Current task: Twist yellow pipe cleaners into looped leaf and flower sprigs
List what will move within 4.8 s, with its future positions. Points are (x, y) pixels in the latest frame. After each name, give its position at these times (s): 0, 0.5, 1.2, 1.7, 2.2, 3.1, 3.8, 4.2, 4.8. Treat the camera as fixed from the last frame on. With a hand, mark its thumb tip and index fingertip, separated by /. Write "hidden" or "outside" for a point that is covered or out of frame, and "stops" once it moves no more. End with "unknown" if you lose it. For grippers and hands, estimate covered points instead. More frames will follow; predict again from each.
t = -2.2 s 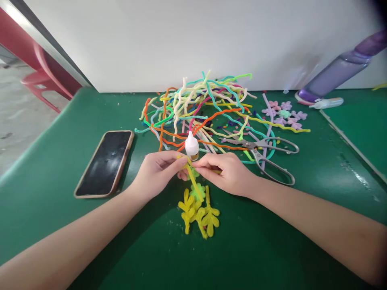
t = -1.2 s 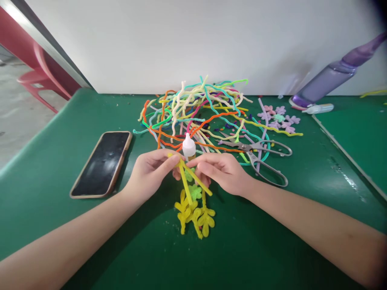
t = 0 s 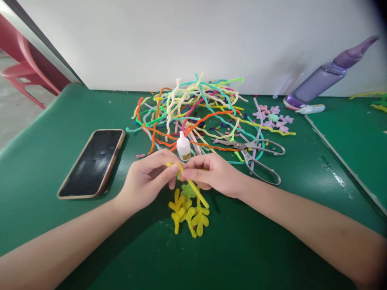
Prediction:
yellow pipe cleaner sprig: (183, 173) (181, 169) (187, 175) (182, 167) (183, 163) (191, 165) (190, 166) (187, 166) (183, 174)
left hand: (178, 168)/(187, 169) (181, 164)/(183, 173) (182, 177)/(190, 172) (183, 167)/(177, 178) (180, 162)/(178, 164) (183, 169)/(184, 163) (184, 167)/(182, 165) (183, 166)/(184, 164) (184, 174)/(175, 191)
right hand: (182, 176)/(183, 180) (187, 173)/(189, 178) (185, 179)/(186, 180) (182, 175)/(188, 180) (186, 167)/(188, 173) (187, 163)/(189, 174) (187, 164)/(189, 175) (185, 169)/(190, 176) (183, 186)/(185, 185)

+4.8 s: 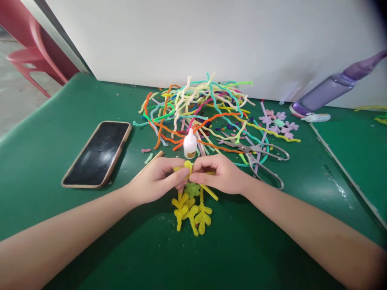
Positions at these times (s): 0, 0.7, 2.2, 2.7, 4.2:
yellow pipe cleaner sprig: (190, 172) (194, 167) (197, 185) (189, 172) (183, 158)
left hand: (191, 172)/(180, 187) (188, 176)/(200, 172) (188, 185)/(191, 191) (191, 176)/(187, 175) (184, 155)/(186, 158)
right hand: (190, 183)/(191, 182) (196, 180)/(196, 176) (197, 189)/(196, 189) (195, 179)/(197, 178) (195, 166)/(194, 169)

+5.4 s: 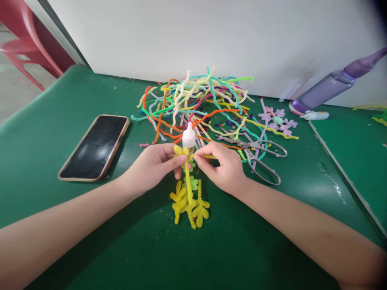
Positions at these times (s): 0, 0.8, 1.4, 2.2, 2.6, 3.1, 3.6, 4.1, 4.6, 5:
yellow pipe cleaner sprig: (186, 159) (189, 161) (186, 158) (188, 164) (185, 164) (189, 170) (190, 170) (186, 162) (187, 161) (187, 171)
left hand: (190, 160)/(189, 165) (192, 164)/(191, 164) (190, 158)/(187, 161) (191, 164)/(189, 166) (191, 161)/(188, 163) (184, 168)/(190, 170) (186, 171)/(193, 170) (188, 158)/(186, 163) (192, 176)/(194, 148) (190, 172)/(196, 167)
right hand: (198, 159)/(198, 161) (198, 157)/(198, 159) (198, 158)/(198, 158) (194, 170)/(196, 172) (194, 171)/(192, 171) (192, 170)/(188, 182) (193, 174)/(192, 176) (191, 167)/(194, 170) (193, 162)/(195, 165) (193, 169)/(196, 172)

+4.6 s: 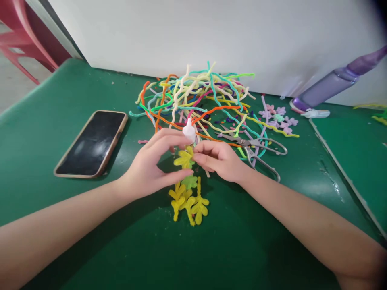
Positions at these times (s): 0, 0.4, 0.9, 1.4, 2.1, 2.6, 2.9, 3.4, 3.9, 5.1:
yellow pipe cleaner sprig: (186, 158) (186, 168) (185, 155) (182, 154) (182, 152) (186, 152) (185, 155) stops
left hand: (191, 173)/(193, 144) (190, 169)/(195, 164) (190, 158)/(186, 160) (186, 153)/(183, 156) (188, 156)/(184, 153) (186, 148)/(186, 159) (191, 159)/(188, 164) (190, 161)/(186, 168) (190, 163)/(187, 168) (191, 162)/(189, 166)
right hand: (192, 158)/(195, 162) (192, 166)/(195, 169) (187, 168)/(190, 167) (187, 166)/(194, 166) (193, 160)/(191, 162) (195, 155)/(192, 156) (193, 158)/(191, 160) (195, 158)/(196, 160) (196, 157)/(198, 160) (193, 158)/(196, 163)

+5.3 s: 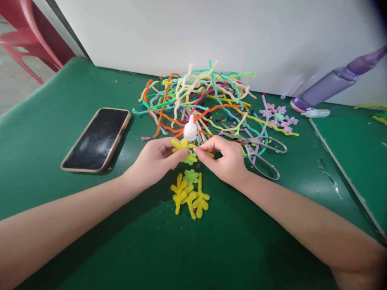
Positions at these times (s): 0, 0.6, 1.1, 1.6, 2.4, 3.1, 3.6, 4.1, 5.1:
yellow pipe cleaner sprig: (184, 149) (184, 150) (182, 151) (182, 152) (187, 150) (191, 160) (187, 163) (182, 151) (187, 157)
left hand: (192, 152)/(188, 157) (192, 153)/(187, 160) (189, 150)/(185, 160) (189, 154)/(186, 161) (181, 144)/(191, 136) (189, 160)/(202, 156) (188, 161)/(193, 161) (189, 153)/(189, 137) (188, 159)/(194, 158)
right hand: (196, 151)/(202, 155) (192, 160)/(195, 162) (193, 158)/(193, 158) (190, 166)/(189, 165) (192, 158)/(198, 161) (195, 164)/(201, 164) (194, 167)/(199, 166) (193, 160)/(194, 164) (192, 164)/(199, 165)

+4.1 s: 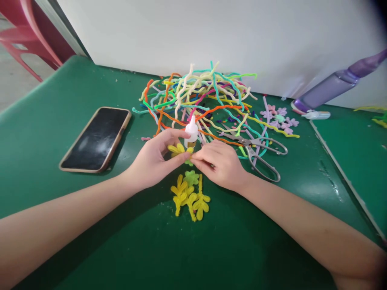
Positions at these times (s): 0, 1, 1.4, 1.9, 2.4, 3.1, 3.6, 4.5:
yellow pipe cleaner sprig: (183, 151) (188, 158) (185, 155) (186, 148) (188, 156) (184, 150) (185, 152) (189, 148)
left hand: (190, 154)/(190, 137) (189, 160)/(196, 159) (188, 153)/(192, 152) (186, 149)/(188, 140) (185, 155)/(195, 153) (192, 155)/(187, 156) (193, 159)/(184, 163) (192, 153)/(189, 159)
right hand: (194, 161)/(195, 165) (193, 165)/(200, 167) (192, 161)/(195, 163) (194, 154)/(198, 159) (196, 156)/(201, 161) (193, 160)/(198, 163) (194, 161)/(194, 158) (194, 160)/(195, 159)

